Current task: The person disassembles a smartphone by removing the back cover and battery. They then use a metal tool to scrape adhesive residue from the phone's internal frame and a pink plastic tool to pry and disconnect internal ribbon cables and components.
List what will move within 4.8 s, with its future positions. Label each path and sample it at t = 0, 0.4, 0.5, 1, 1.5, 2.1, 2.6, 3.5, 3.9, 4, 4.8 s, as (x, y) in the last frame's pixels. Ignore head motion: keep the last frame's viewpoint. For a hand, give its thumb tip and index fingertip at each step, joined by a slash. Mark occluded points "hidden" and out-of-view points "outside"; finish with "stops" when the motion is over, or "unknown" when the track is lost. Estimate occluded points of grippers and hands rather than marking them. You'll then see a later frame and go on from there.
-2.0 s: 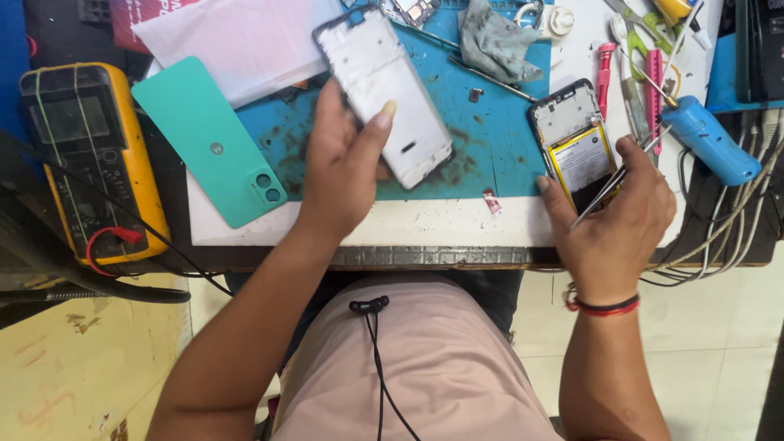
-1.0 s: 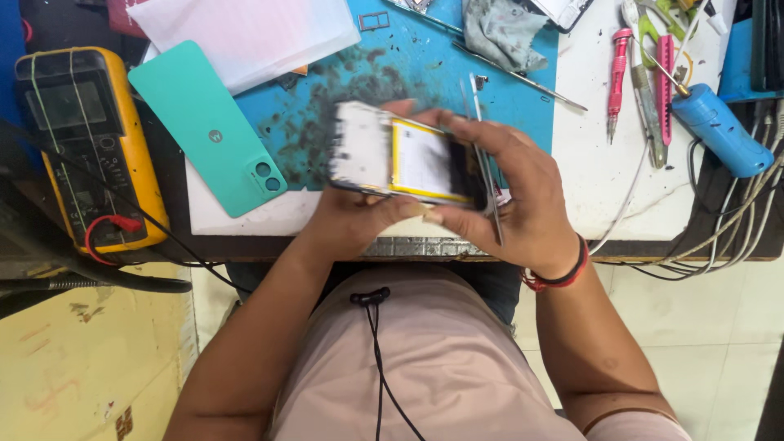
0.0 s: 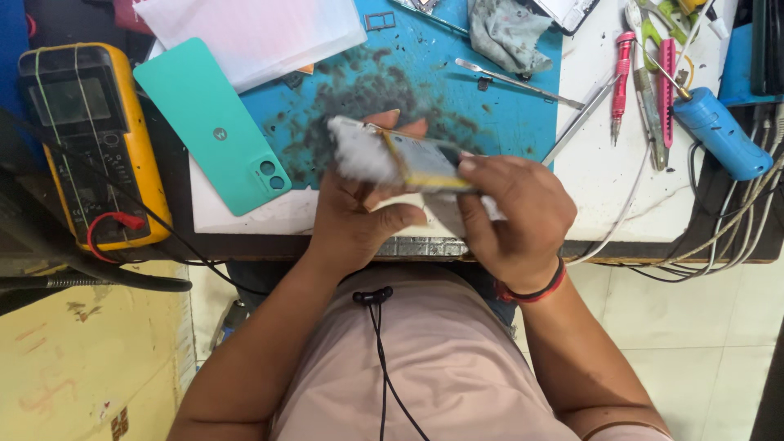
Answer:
opened smartphone with cracked screen: (404, 159) (430, 118) (423, 117) (368, 148) (378, 154) (382, 164) (376, 154) (380, 163) (386, 166) (387, 166) (392, 174)
yellow-edged Motorola battery: (431, 164) (415, 167) (412, 167) (394, 170) (402, 174) (397, 187) (395, 177) (399, 184) (403, 187) (404, 187) (406, 199)
long metal scraper tool: (521, 85) (521, 85) (521, 85) (521, 85) (521, 85) (518, 87) (568, 128) (523, 228) (522, 238) (521, 239) (539, 209)
black speaker module with flat black flap: hidden hidden hidden (419, 189) (427, 199) (420, 215) (417, 203) (423, 208) (425, 213) (427, 213) (422, 222)
left hand: (408, 201)/(389, 118) (403, 171)/(400, 129) (410, 182)/(390, 122) (387, 159)/(393, 124) (333, 142)/(394, 106) (272, 143)/(421, 121) (268, 138)/(418, 123) (281, 155)/(427, 139) (286, 159)/(429, 145) (286, 159)/(430, 146) (306, 153)/(437, 143)
right hand: (463, 188)/(473, 160) (476, 169)/(481, 140) (467, 173)/(477, 142) (598, 134)/(608, 121) (568, 119)/(588, 103) (546, 112)/(540, 82) (524, 123)/(532, 120) (467, 192)/(479, 184) (470, 195)/(483, 191) (467, 195)/(481, 191) (476, 182)/(482, 173)

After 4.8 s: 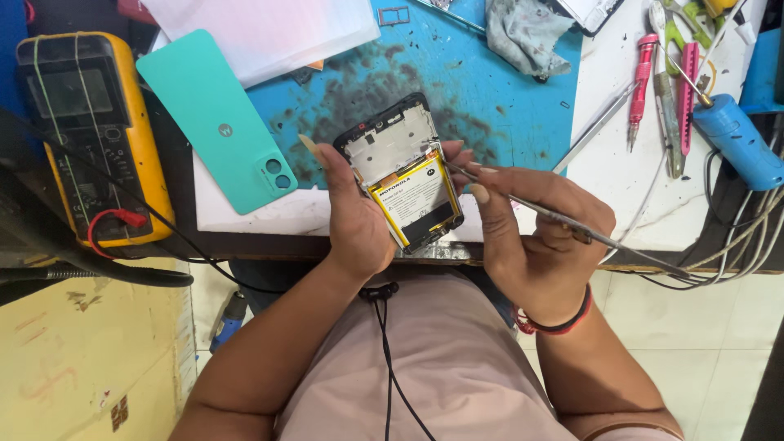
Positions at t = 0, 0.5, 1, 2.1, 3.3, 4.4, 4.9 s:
opened smartphone with cracked screen: (398, 172) (408, 178) (420, 177) (407, 154) (377, 150) (418, 142) (418, 142)
yellow-edged Motorola battery: (413, 198) (421, 211) (422, 213) (394, 204) (648, 114) (644, 127) (644, 127)
long metal scraper tool: (557, 218) (554, 155) (528, 150) (622, 270) (678, 184) (559, 138) (491, 118)
black speaker module with flat black flap: (429, 224) (433, 239) hidden (431, 236) (414, 203) (463, 144) (463, 144)
left hand: (308, 147)/(445, 139) (318, 135)/(450, 135) (337, 111)/(458, 111) (397, 164)/(393, 97) (279, 121)/(398, 76) (393, 242)/(383, 197) (448, 187)/(415, 86)
right hand: (486, 183)/(494, 174) (514, 168)/(520, 158) (513, 155)/(501, 150) (582, 208)/(574, 176) (661, 156)/(660, 145) (505, 149)/(523, 122) (478, 131)/(495, 122)

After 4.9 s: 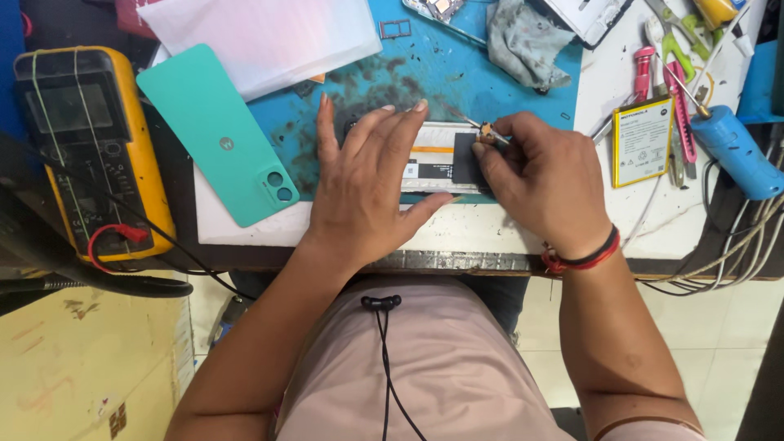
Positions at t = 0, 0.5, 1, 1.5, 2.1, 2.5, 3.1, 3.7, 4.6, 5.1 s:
opened smartphone with cracked screen: (419, 157) (419, 157) (419, 157) (419, 157) (419, 157) (419, 157) (419, 157) (426, 159) (398, 162) (398, 162)
long metal scraper tool: (492, 135) (490, 118) (467, 191) (496, 141) (478, 146) (528, 156) (531, 147) (446, 197) (557, 125) (557, 125)
pink precision screwdriver: (643, 74) (643, 74) (643, 74) (643, 74) (643, 74) (643, 74) (643, 74) (643, 74) (653, 73) (764, 17)
black speaker module with flat black flap: (466, 159) (466, 159) (466, 159) (466, 159) (466, 159) (466, 159) (466, 159) (464, 147) (443, 159) (443, 159)
left hand: (450, 201)/(419, 106) (449, 200)/(419, 113) (448, 202)/(419, 139) (449, 204)/(415, 154) (446, 204)/(413, 162) (447, 203)/(410, 164) (447, 202)/(413, 168) (442, 203)/(414, 170) (442, 208)/(432, 121) (457, 208)/(447, 153)
right hand: (479, 147)/(496, 138) (482, 144)/(493, 139) (481, 193)/(479, 143) (489, 154)/(502, 145) (478, 157)/(488, 146) (495, 163)/(497, 145) (498, 179)/(492, 152) (463, 208)/(468, 159) (637, 68)/(660, 55) outside

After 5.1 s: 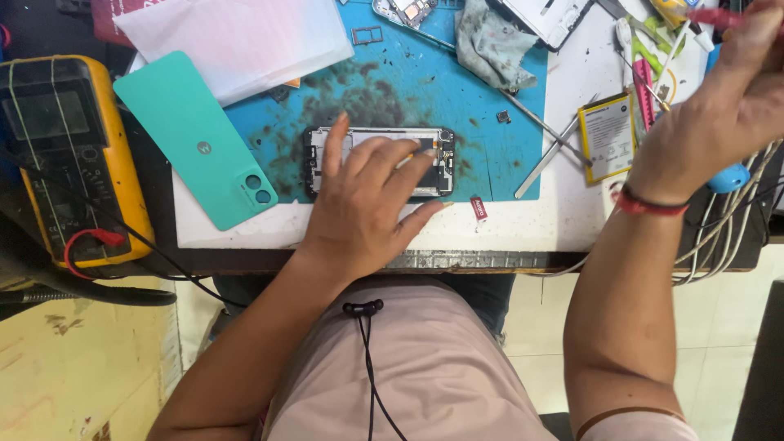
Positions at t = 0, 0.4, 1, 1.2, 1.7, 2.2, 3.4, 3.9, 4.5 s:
pink precision screwdriver: (723, 17) (528, 171) (485, 181) (464, 187) (451, 172) (454, 170) (538, 120) (465, 175) (522, 184)
left hand: (441, 208)/(428, 155) (444, 212)/(438, 166) (441, 209)/(433, 163) (441, 209)/(432, 162) (438, 208)/(433, 161) (437, 209)/(433, 160) (405, 136)/(401, 115) (413, 203)/(402, 172) (424, 210)/(410, 145)
right hand: (754, 18)/(743, 6) (550, 153)/(619, 127) (485, 169)/(533, 149) (445, 173)/(480, 165) (439, 151)/(448, 133) (457, 153)/(453, 121) (513, 124)/(541, 91) (428, 203)/(447, 164) (483, 183)/(477, 174)

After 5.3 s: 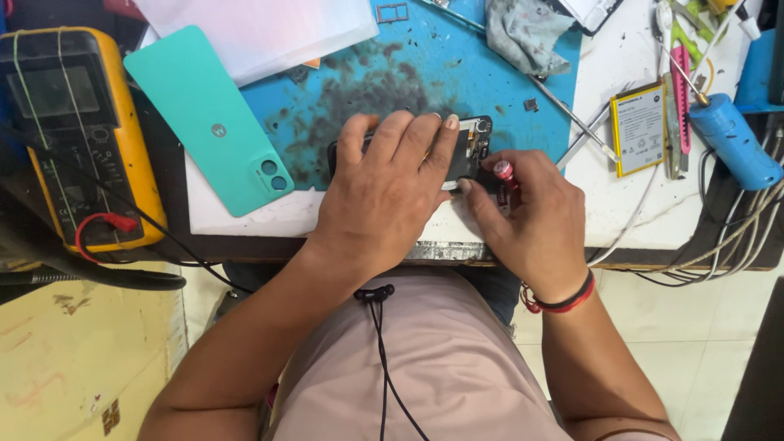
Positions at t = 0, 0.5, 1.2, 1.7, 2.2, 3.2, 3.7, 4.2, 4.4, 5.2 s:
opened smartphone with cracked screen: (410, 159) (411, 161) (413, 153) (413, 153) (423, 139) (409, 134) stops
pink precision screwdriver: (506, 179) (514, 176) (570, 203) (622, 76) (594, 97) stops
pink utility knife: (681, 99) (681, 99) (681, 99) (681, 99) (694, 95) (587, 202) (547, 214) (542, 213) (540, 228) (519, 253)
left hand: (447, 196)/(450, 121) (448, 195)/(451, 123) (448, 197)/(431, 123) (447, 199)/(440, 124) (442, 189)/(463, 108) (467, 204)/(463, 139) (463, 206)/(463, 138) (460, 206)/(461, 139) (458, 207)/(461, 139) (446, 198)/(458, 124)
right hand: (466, 184)/(492, 164) (473, 171)/(492, 155) (606, 169)/(565, 178) (621, 78)/(649, 50) (686, 140)/(705, 132) (530, 195)/(532, 178) (475, 194)/(478, 178) (480, 198)/(481, 186) (489, 204)/(481, 196) (479, 191)/(466, 173)

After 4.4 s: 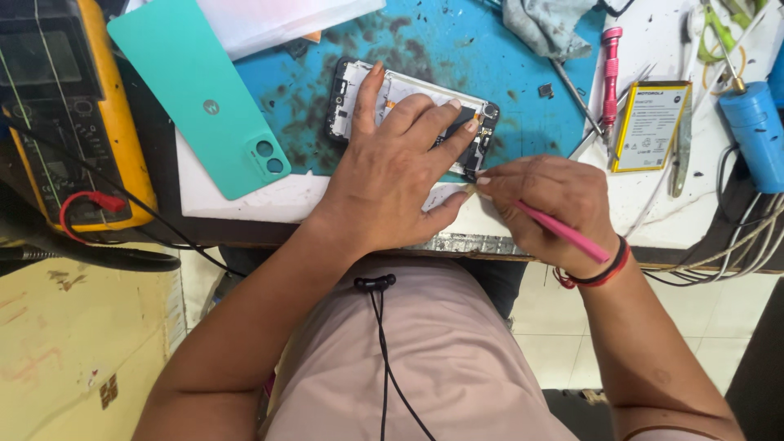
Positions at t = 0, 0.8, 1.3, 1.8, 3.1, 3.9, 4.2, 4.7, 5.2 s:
opened smartphone with cracked screen: (413, 118) (413, 118) (413, 118) (413, 118) (402, 137) (465, 127) (447, 110) (408, 79) (406, 82)
pink utility knife: (554, 225) (534, 257) (691, 216) (618, 243) (651, 220) (638, 212) (569, 239) (567, 219) (558, 214)
black speaker module with flat black flap: (462, 127) (468, 132) (468, 126) (478, 110) (450, 15) (450, 15) hidden hidden hidden
left hand: (464, 198)/(470, 124) (452, 187)/(468, 108) (470, 160)/(467, 127) (469, 129)/(464, 120) (465, 191)/(477, 116) (472, 222)/(497, 124) (448, 196)/(433, 145) (425, 158)/(433, 137) (424, 158)/(430, 135)
right hand: (497, 194)/(489, 186) (488, 181)/(474, 162) (620, 131)/(634, 113) (548, 169)/(534, 152) (565, 133)/(573, 106) (556, 139)/(565, 117) (521, 195)/(529, 166) (518, 179)/(525, 152) (516, 193)/(521, 173)

